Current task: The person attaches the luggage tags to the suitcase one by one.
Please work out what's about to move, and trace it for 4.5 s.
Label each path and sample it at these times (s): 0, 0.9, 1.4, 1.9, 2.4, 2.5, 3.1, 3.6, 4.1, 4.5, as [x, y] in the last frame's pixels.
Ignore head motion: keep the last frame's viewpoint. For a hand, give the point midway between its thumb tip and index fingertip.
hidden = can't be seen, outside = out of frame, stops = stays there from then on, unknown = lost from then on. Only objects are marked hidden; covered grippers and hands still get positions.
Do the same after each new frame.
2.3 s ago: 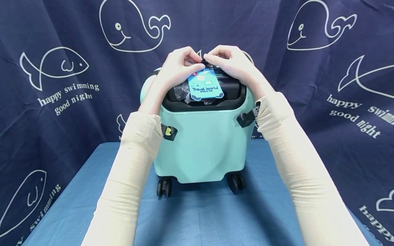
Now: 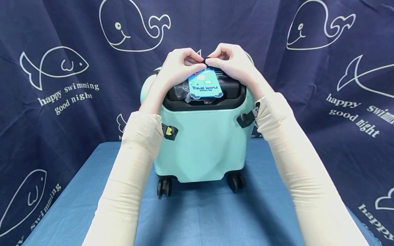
left hand: [207, 63] [205, 62] [205, 63] [205, 64] [200, 53] [198, 53] [208, 90] [201, 85] stops

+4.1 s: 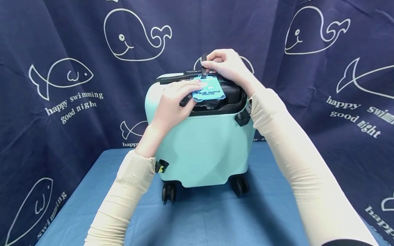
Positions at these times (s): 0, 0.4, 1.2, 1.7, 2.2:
right hand: [206, 63] [208, 65] [208, 68] [208, 67] [220, 59]

